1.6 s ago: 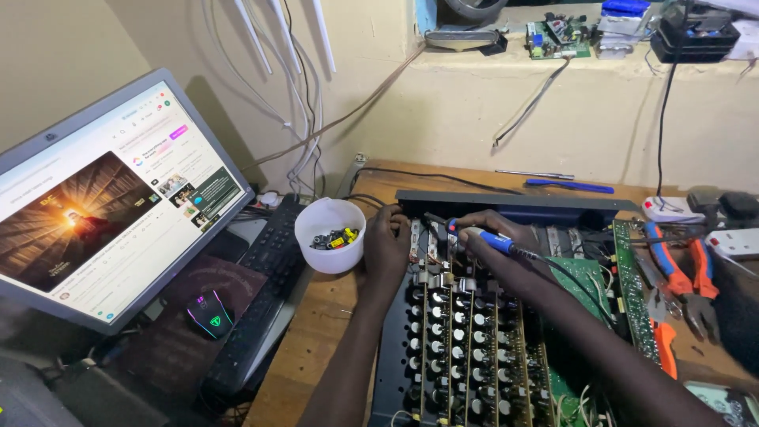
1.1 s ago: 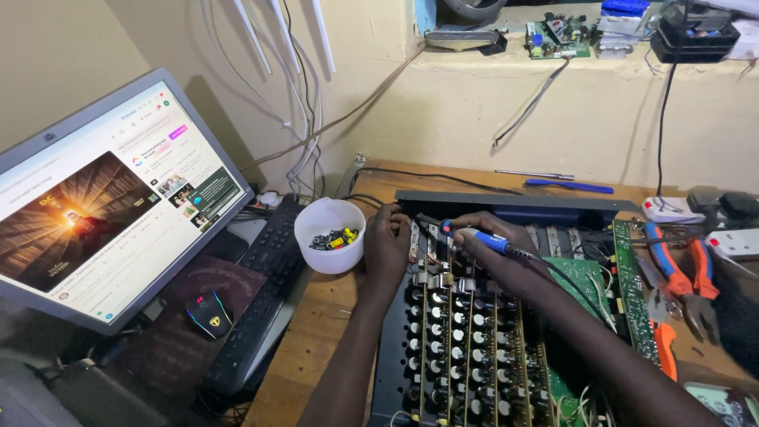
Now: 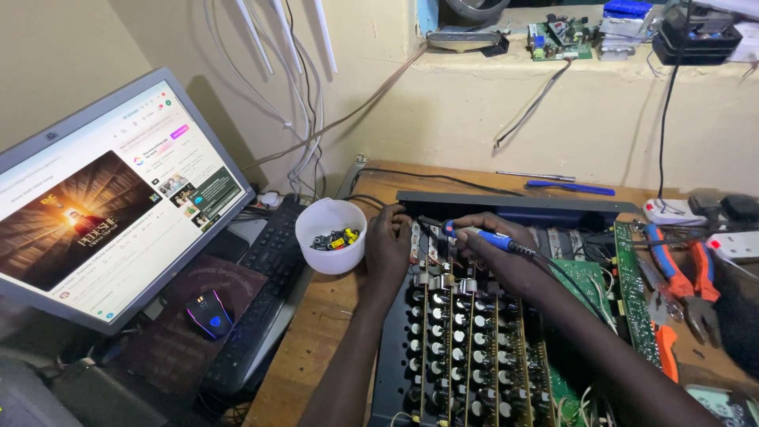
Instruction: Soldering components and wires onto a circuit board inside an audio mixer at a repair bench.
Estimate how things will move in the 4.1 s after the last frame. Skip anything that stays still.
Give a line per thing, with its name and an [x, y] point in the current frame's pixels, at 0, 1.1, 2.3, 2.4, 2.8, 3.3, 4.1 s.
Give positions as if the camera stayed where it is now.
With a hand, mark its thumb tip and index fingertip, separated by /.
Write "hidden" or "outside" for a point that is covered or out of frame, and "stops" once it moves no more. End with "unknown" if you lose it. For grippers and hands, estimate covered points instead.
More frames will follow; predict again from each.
blue soldering iron: [480, 235] [481, 234] [631, 247] [675, 259] outside outside outside
right hand: [460, 234]/[453, 222] [461, 231]/[455, 222] [624, 248]/[611, 231] [666, 260]/[653, 241] outside outside outside

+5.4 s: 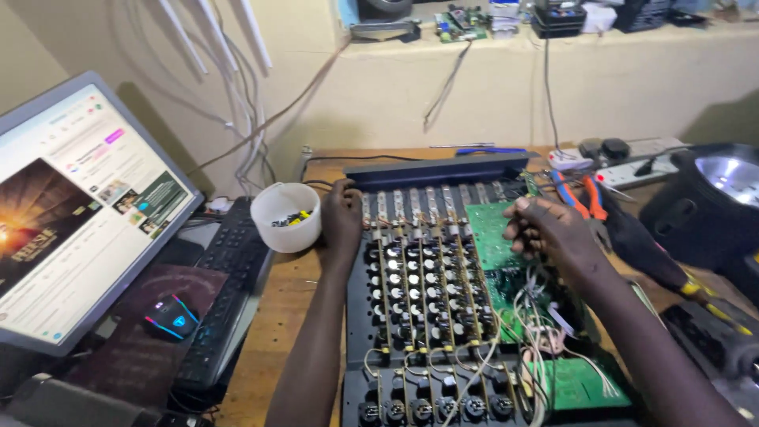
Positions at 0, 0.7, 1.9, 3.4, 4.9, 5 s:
open audio mixer: [463, 302] [463, 302] [463, 302] [463, 237] stops
left hand: [353, 193]/[354, 183] [357, 196]/[355, 182] [347, 180]/[354, 180] [348, 182]/[338, 160] [356, 178]/[358, 149] [354, 182]/[342, 152]
right hand: [518, 202]/[508, 215] [427, 194]/[422, 191] [411, 204]/[407, 190] [472, 148]/[465, 126] [477, 143]/[472, 123] [482, 146]/[473, 125]

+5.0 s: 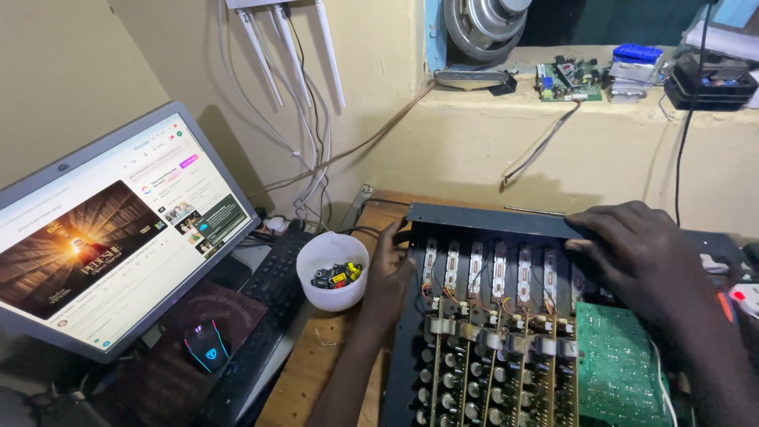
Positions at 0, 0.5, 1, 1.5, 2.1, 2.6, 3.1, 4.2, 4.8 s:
open audio mixer: [543, 353] [536, 364] [534, 376] [536, 387] [526, 414] [526, 414] [526, 414] [536, 405] [534, 400]
left hand: [411, 259]/[403, 219] [419, 277]/[409, 251] [424, 296]/[419, 264] [413, 308]/[416, 281] [405, 307]/[416, 290] [424, 307]/[423, 289] [415, 308]/[417, 273] [422, 307]/[412, 261] [420, 306]/[409, 261]
right hand: [581, 249]/[573, 221] [561, 252]/[556, 229] [555, 258]/[553, 236] [549, 262]/[545, 240] [448, 326]/[433, 309] [541, 331]/[532, 304] [675, 311]/[692, 287] [676, 331]/[690, 297] [674, 329]/[682, 302]

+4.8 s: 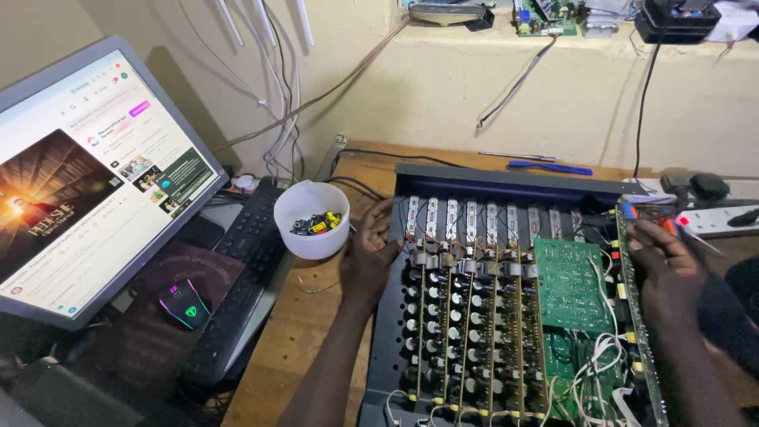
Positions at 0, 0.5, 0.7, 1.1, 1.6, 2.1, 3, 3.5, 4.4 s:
open audio mixer: [512, 318] [511, 315] [515, 316] [512, 318] [513, 320] [512, 331] [514, 338] [514, 341] [519, 332]
left hand: [405, 243]/[392, 200] [402, 242]/[392, 202] [405, 241]/[395, 200] [406, 239]/[395, 202] [407, 239]/[395, 202] [411, 236]/[400, 207] [399, 240]/[402, 213] [398, 238]/[402, 213] [401, 233]/[397, 203]

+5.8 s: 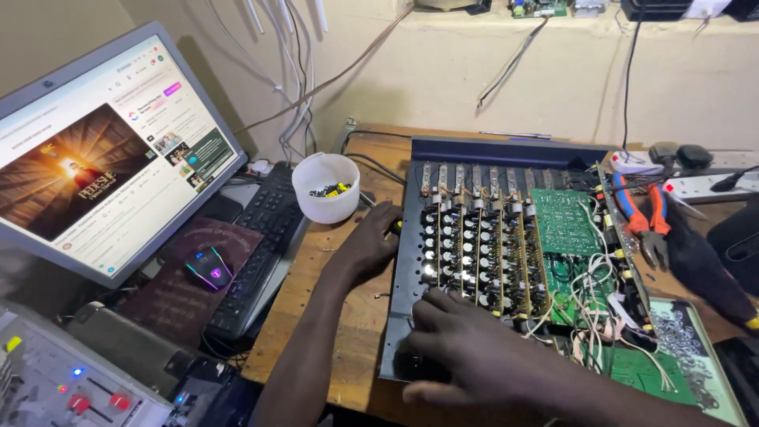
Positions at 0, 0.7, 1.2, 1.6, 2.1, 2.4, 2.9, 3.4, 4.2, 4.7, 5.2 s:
open audio mixer: [522, 270] [530, 258] [514, 245] [508, 245] stops
short white wire with connector: [417, 303] [417, 303] [417, 303] [417, 303] [415, 275] [419, 272] [413, 261] [407, 265] [404, 265] [407, 262] [409, 257]
left hand: [403, 231]/[410, 210] [395, 238]/[391, 234] [398, 237]/[405, 225] [408, 248]/[410, 233] [428, 284]/[417, 274] [424, 282]/[413, 278] [419, 273]/[413, 275] [420, 269]/[414, 275] [425, 283]/[415, 275] [429, 276]/[414, 276] [426, 272]/[417, 268]
right hand: [401, 399]/[407, 355] [439, 375]/[455, 373] [415, 337]/[408, 330] [390, 354]/[403, 341] [464, 271]/[454, 257] [433, 282]/[427, 254] [431, 279]/[427, 250] [431, 282]/[432, 254] [433, 279]/[437, 256] [431, 278]/[435, 259] [429, 283]/[426, 250]

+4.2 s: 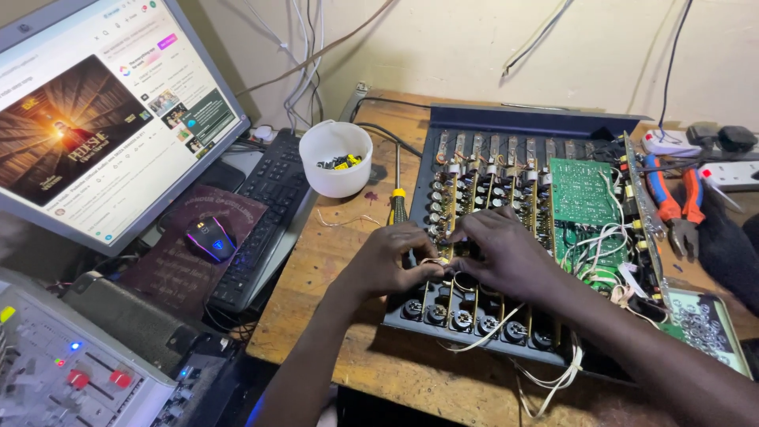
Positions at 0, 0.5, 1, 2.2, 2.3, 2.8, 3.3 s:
left hand: [445, 272]/[433, 262] [449, 264]/[432, 263] [447, 260]/[436, 255] [451, 266]/[436, 272] [453, 269]/[435, 275] [445, 265]/[434, 270] [420, 263]/[431, 260]
right hand: [452, 266]/[458, 243] [449, 264]/[454, 245] [448, 272]/[446, 235] [460, 273]/[451, 251] [460, 276]/[452, 253] [457, 270]/[451, 241] [481, 258]/[461, 253]

